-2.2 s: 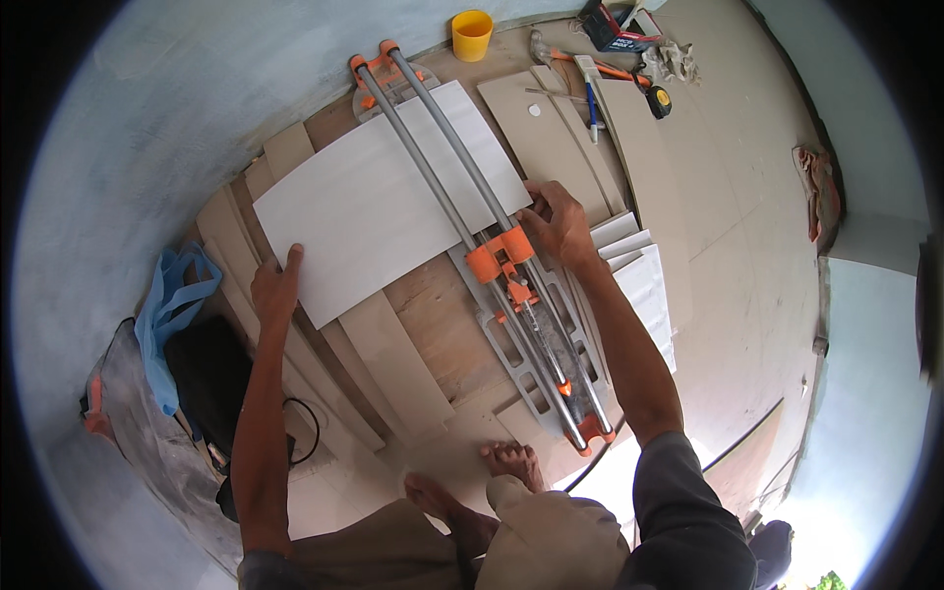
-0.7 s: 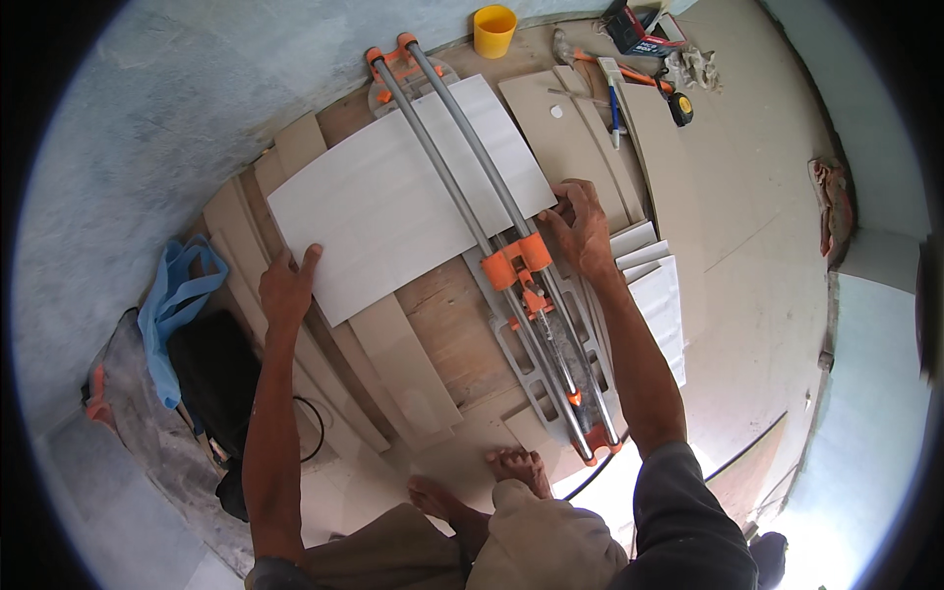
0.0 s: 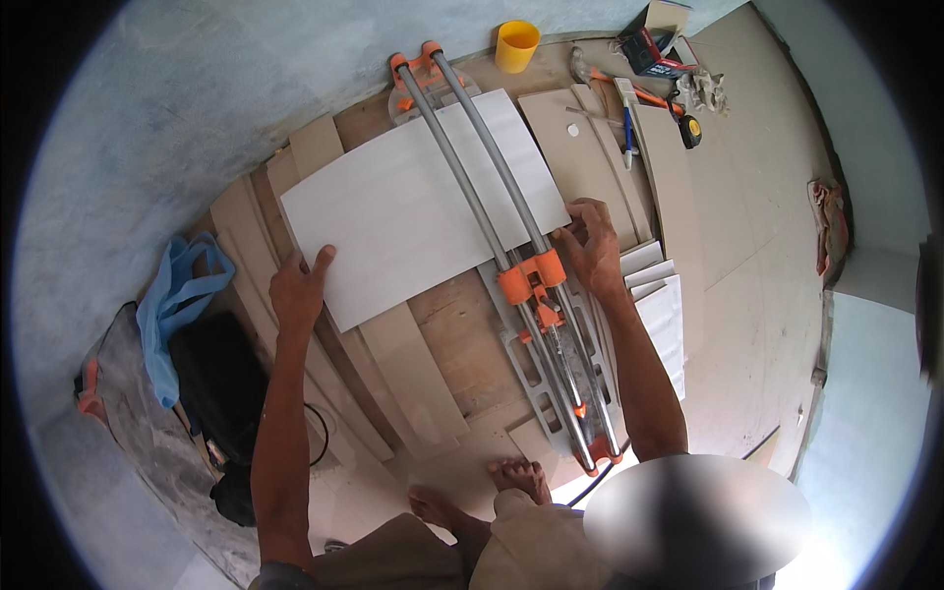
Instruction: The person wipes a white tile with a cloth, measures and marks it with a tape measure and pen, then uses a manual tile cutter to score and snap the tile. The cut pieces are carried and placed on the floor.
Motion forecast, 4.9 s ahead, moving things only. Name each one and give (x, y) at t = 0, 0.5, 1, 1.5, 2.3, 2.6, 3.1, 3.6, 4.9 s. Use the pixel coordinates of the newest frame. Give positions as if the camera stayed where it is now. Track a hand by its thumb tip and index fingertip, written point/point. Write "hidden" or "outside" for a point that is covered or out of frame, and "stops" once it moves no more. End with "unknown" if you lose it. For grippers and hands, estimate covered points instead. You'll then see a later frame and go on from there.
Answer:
large white tile: (420, 206) (422, 207) (418, 225) (418, 225) (418, 225) (418, 225) (418, 225) (418, 225) (409, 233)
tile cutter's orange sliding carriage with lever handle: (543, 301) (543, 301) (543, 301) (543, 301) (543, 301) (543, 301) (550, 299) (528, 253) (540, 245)
left hand: (332, 249)/(306, 279) (334, 248)/(305, 276) (410, 288)/(377, 250) (539, 360)/(539, 361) (560, 373)/(588, 383) (568, 374)/(590, 388) (588, 374)/(602, 388) (479, 307)/(463, 299) (451, 284)/(448, 251)
right hand: (562, 231)/(571, 208) (562, 228)/(570, 203) (592, 359)/(601, 352) (584, 440)/(597, 410) (597, 448)/(607, 418) (604, 454)/(611, 426) (620, 446)/(626, 439) (614, 397)/(615, 405) (608, 384)/(605, 395)

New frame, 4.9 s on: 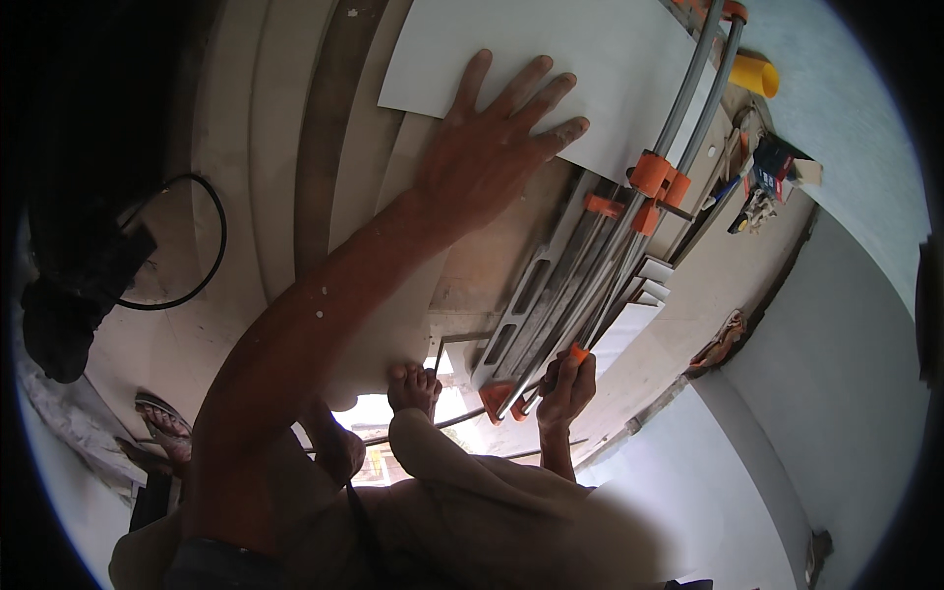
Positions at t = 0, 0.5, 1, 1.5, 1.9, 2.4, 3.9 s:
large white tile: (546, 66) (533, 59) (543, 57) (533, 58) (558, 51) (575, 50) (567, 51)
tile cutter's orange sliding carriage with lever handle: (647, 209) (651, 213) (650, 212) (648, 211) (647, 214) (632, 204) (677, 79)
left hand: (535, 155)/(576, 128) (542, 160)/(574, 133) (545, 170)/(572, 137) (535, 169)/(575, 136) (530, 167)/(570, 132) (508, 156)/(555, 128) (508, 151)/(553, 124)
right hand: (578, 354)/(561, 358) (582, 358)/(564, 366) (583, 361)/(563, 370) (582, 363)/(562, 368) (572, 359)/(553, 368) (546, 356)/(545, 353) (609, 234)/(604, 246)

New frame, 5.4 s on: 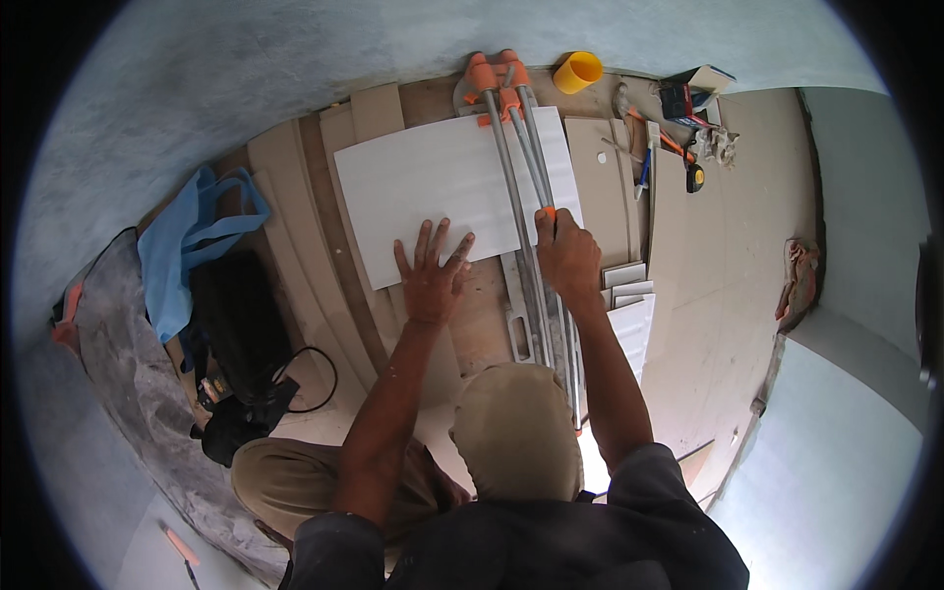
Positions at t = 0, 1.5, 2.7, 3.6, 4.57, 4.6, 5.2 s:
large white tile: (450, 192) (455, 189) (428, 189) (417, 194) (242, 489) (255, 530) (813, 559)
narrow white tile strip: hidden hidden (573, 200) (617, 347) (756, 454) (756, 454) hidden
tile cutter's orange sliding carriage with lever handle: (507, 97) (537, 206) (567, 336) stops
left hand: (464, 266)/(473, 236) (459, 263)/(468, 236) (458, 257)/(463, 232) (425, 119)/(394, 118) (72, 370)/(120, 397) (71, 422)/(128, 436) unknown
right hand: (542, 213)/(552, 228) (563, 335)/(574, 339) (620, 261)/(615, 260) (633, 401)/(634, 395) (683, 570)/(674, 554) outside/(691, 578) outside/(789, 556)

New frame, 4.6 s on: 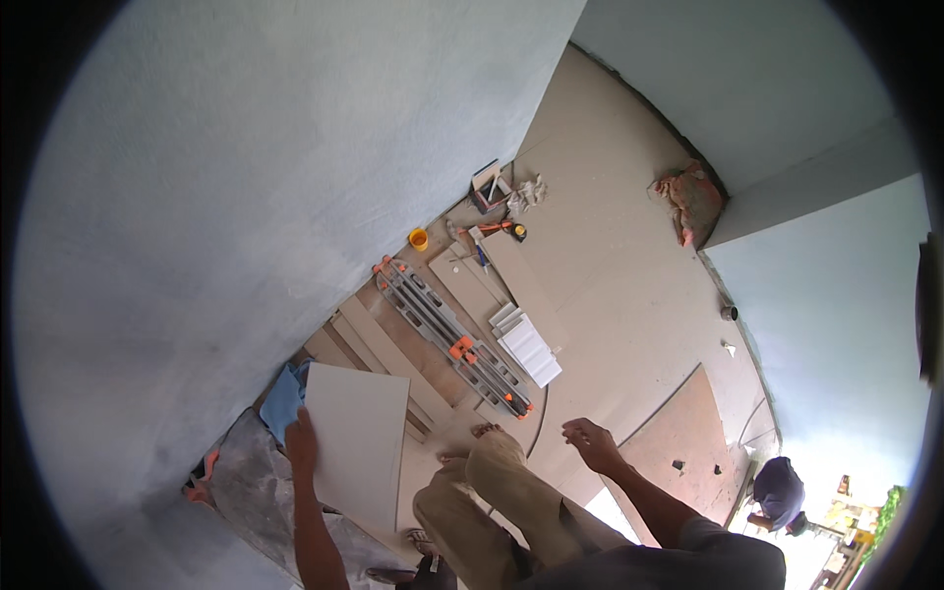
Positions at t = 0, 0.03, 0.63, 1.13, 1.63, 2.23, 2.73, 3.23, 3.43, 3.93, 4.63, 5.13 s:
large white tile: (358, 440) (363, 445) (566, 377) (750, 212) (753, 75) outside outside outside outside outside outside outside
left hand: (299, 408)/(308, 428) (305, 413)/(315, 433) (500, 334)/(501, 362) (715, 163)/(694, 183) (713, 27)/(702, 50) outside outside outside outside outside outside outside
right hand: (568, 431)/(565, 427) (567, 435)/(564, 430) (611, 414)/(588, 388) (785, 248)/(758, 242) (789, 103)/(773, 100) outside outside outside outside outside outside outside

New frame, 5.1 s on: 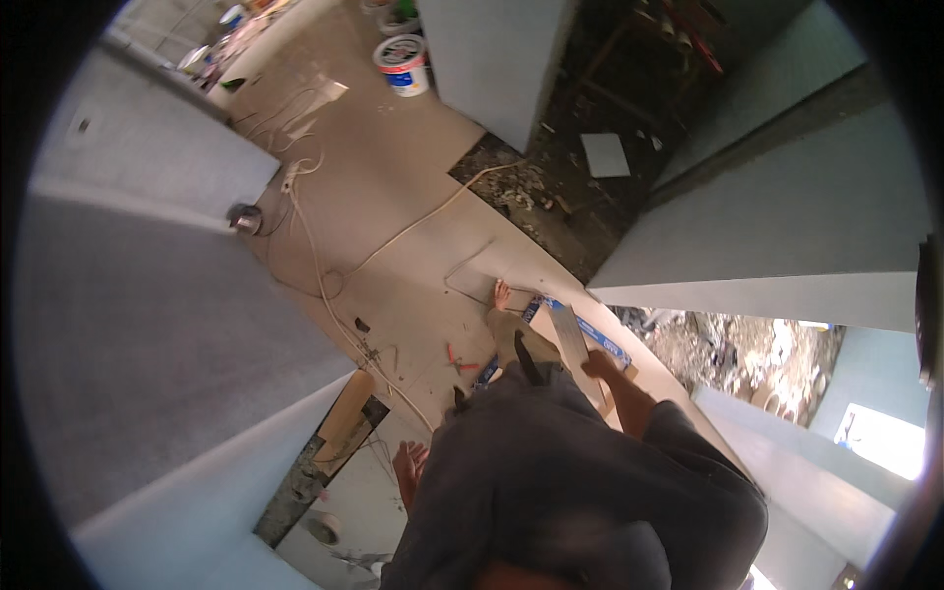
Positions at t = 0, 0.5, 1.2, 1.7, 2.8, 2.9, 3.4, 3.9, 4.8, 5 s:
large white tile: (575, 351) (587, 272) (549, 289) (608, 244) (633, 159) (626, 159) (610, 149) stops
left hand: (398, 443)/(410, 443) (379, 300)/(379, 313) (438, 97)/(434, 108) (542, 102)/(534, 110) (564, 156)/(559, 146) (570, 153)/(561, 142) (587, 144)/(566, 133) (584, 141)/(568, 133) (576, 141)/(562, 127) (577, 140)/(558, 131)
right hand: (582, 366)/(584, 361) (585, 298)/(586, 295) (531, 319)/(531, 325) (583, 275)/(583, 278) (621, 174)/(619, 185) (616, 170)/(612, 180) (605, 157)/(600, 163) (604, 154)/(599, 160) (596, 168)/(603, 178) (595, 169)/(601, 178)

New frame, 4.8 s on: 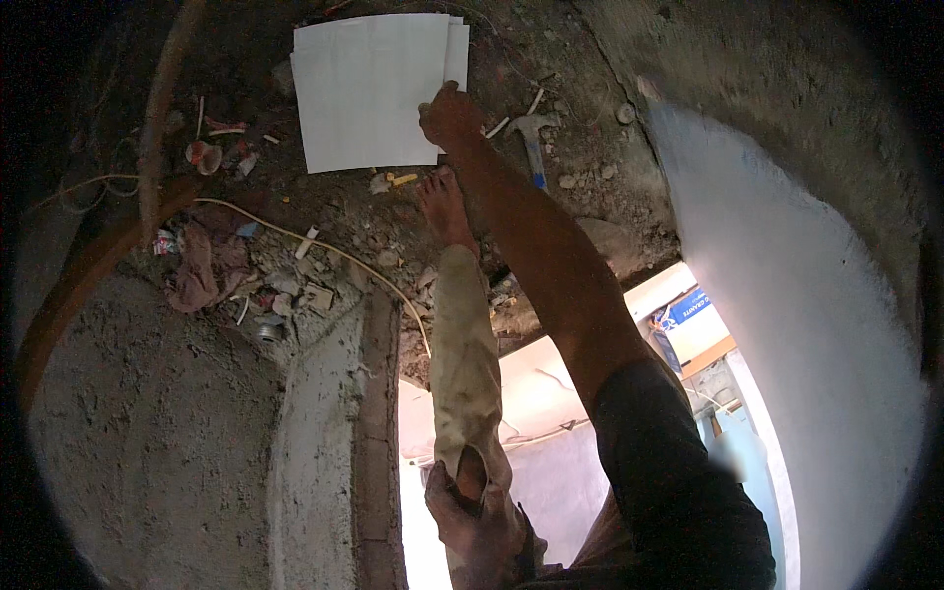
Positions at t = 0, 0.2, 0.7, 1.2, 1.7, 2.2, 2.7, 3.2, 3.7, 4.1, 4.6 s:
claw hammer with blue-banded handle: (534, 153) (534, 153) (534, 153) (526, 167) (466, 218) (310, 211) (326, 216) stops
short wooden stick: (519, 248) (519, 248) (519, 248) (519, 248) (519, 248) (519, 248) (519, 248) (562, 242) (614, 254) (659, 267) hidden
left hand: (498, 476)/(436, 468) (493, 473)/(445, 467) (493, 480)/(443, 467) (499, 478)/(439, 467) (501, 480)/(447, 465) (494, 478)/(439, 464) (494, 478)/(440, 466) (504, 475)/(445, 463) (497, 475)/(440, 463) (503, 468)/(445, 454) (498, 539)/(477, 513)
right hand: (417, 114)/(449, 91) (424, 120)/(450, 101) (527, 211)/(537, 213) (517, 208)/(539, 204) (483, 248)/(486, 222) (328, 255)/(336, 242) (539, 234)/(533, 240) (543, 249)/(562, 243) (621, 251)/(629, 240) (625, 286)/(634, 278) (684, 486)/(688, 474)

